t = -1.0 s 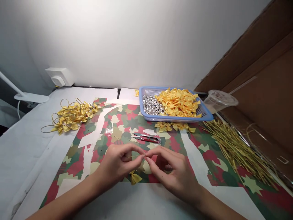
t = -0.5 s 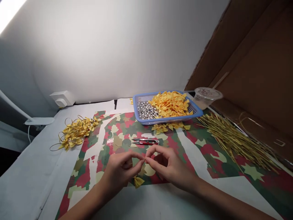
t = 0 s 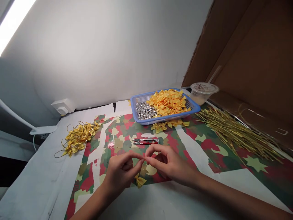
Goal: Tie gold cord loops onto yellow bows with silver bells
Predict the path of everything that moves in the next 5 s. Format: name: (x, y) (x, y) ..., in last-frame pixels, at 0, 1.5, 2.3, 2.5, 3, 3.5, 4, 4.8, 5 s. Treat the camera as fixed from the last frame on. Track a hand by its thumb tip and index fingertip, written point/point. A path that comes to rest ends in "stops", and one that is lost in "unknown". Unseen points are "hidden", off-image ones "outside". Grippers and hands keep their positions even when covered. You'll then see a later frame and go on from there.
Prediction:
left hand: (140, 159)/(142, 162) (142, 157)/(143, 161) (139, 157)/(143, 161) (140, 159)/(143, 164) (138, 153)/(137, 157) (139, 154)/(139, 157) (138, 150)/(135, 151) (137, 162)/(136, 158) (134, 183)/(138, 179)
right hand: (144, 158)/(148, 161) (145, 155)/(147, 161) (147, 160)/(149, 161) (146, 162)/(149, 162) (145, 157)/(146, 157) (138, 166)/(141, 160) (140, 161)/(140, 158) (159, 132)/(160, 132) (166, 125)/(166, 125)

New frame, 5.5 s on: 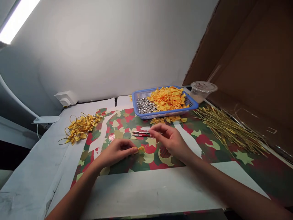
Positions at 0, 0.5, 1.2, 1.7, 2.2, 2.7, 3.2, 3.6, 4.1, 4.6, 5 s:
yellow ribbon bow with gold cord: (140, 150) (141, 152) (141, 151) (141, 149) (143, 149) (139, 140) (141, 145) (143, 148) (142, 148) (140, 146) (137, 146)
left hand: (139, 148)/(137, 156) (140, 150)/(136, 154) (140, 150)/(137, 153) (138, 153)/(136, 157) (138, 152)/(136, 159) (132, 142)/(134, 145) (136, 144)/(139, 143) (136, 147)/(139, 149) (142, 158)/(142, 147) (140, 154)/(139, 146) (138, 148)/(136, 148)
right hand: (149, 132)/(150, 133) (146, 149)/(145, 153) (146, 149)/(144, 154) (146, 150)/(146, 156) (145, 150)/(146, 156) (141, 149)/(141, 149) (140, 142)/(140, 143) (140, 143)/(141, 146) (141, 143)/(141, 146) (141, 140)/(140, 143) (139, 145)/(140, 145)

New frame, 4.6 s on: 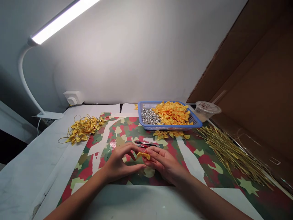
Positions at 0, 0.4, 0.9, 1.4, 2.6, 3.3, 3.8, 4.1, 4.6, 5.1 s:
yellow ribbon bow with gold cord: (143, 156) (140, 156) (144, 161) (146, 160) (142, 156) (143, 158) (140, 158) (138, 158) stops
left hand: (144, 165)/(143, 156) (142, 158)/(140, 157) (144, 159)/(142, 162) (144, 161)/(145, 163) (137, 154)/(141, 158) (143, 155)/(144, 158) (139, 148)/(138, 154) (137, 147)/(136, 152) (136, 150)/(136, 155) (136, 150)/(136, 154)
right hand: (148, 150)/(144, 152) (145, 155)/(145, 155) (146, 156)/(146, 159) (148, 150)/(148, 155) (151, 148)/(150, 151) (145, 154)/(146, 158) (156, 119)/(155, 122) (144, 111)/(145, 112) (143, 121)/(143, 119) (142, 120)/(144, 121)

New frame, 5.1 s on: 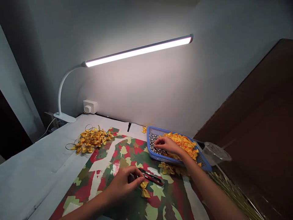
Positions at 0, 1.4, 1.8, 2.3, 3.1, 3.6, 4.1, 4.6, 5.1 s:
yellow ribbon bow with gold cord: (144, 189) (146, 190) (146, 190) (142, 188) (139, 179) (142, 175) (142, 163) (143, 158) (143, 158)
small silver bell: hidden (154, 176) (154, 176) (148, 174) (141, 183) (142, 179) (142, 167) stops
left hand: (146, 177)/(144, 183) (145, 181)/(146, 184) (145, 181)/(146, 185) (145, 175)/(145, 180) (138, 185)/(135, 182) (139, 179)/(142, 178) (141, 162)/(141, 166) (140, 161)/(139, 164) (141, 161)/(140, 163)
right hand: (152, 144)/(153, 145) (156, 179)/(153, 176) (155, 178)/(153, 177) (150, 177)/(147, 171) (145, 168)/(146, 167) (147, 169)/(147, 167) (145, 162)/(144, 162) (147, 162)/(145, 167) (148, 162)/(145, 167)

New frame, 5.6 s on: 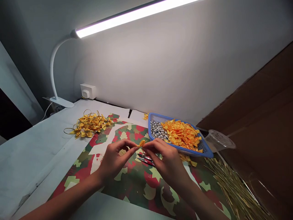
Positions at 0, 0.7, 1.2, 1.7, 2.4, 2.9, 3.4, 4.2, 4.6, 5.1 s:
yellow ribbon bow with gold cord: (142, 144) (141, 144) (142, 145) (140, 142) (141, 141) (142, 143) (142, 145) (140, 139) (144, 145) (146, 151)
left hand: (138, 148)/(138, 150) (137, 148)/(137, 149) (137, 150)/(138, 150) (135, 147)/(137, 147) (138, 146)/(138, 147) (139, 147)/(139, 148) (137, 150)/(140, 152) (133, 143)/(134, 143) (138, 149)/(139, 150) (140, 151)/(141, 153)
right hand: (147, 147)/(143, 153) (147, 148)/(143, 152) (147, 148)/(143, 153) (145, 147)/(142, 150) (149, 148)/(146, 148) (149, 149)/(153, 157) (149, 150)/(152, 159) (142, 150)/(143, 148) (143, 150)/(150, 146) (144, 147)/(143, 150)

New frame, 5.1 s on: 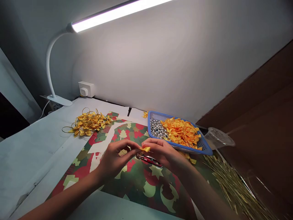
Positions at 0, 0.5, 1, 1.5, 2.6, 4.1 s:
yellow ribbon bow with gold cord: (145, 149) (146, 151) (149, 158) (147, 151) (140, 145) (140, 141)
small silver bell: hidden hidden (149, 161) (146, 153) (140, 149) (134, 142)
left hand: (140, 149)/(141, 151) (140, 152)/(144, 153) (142, 157)/(145, 159) (142, 154)/(142, 154) (139, 147)/(139, 144) (138, 145)/(137, 143)
right hand: (143, 145)/(143, 148) (144, 142)/(146, 146) (152, 134)/(153, 136) (144, 138)/(146, 141) (139, 145)/(144, 148) (139, 153)/(136, 147)

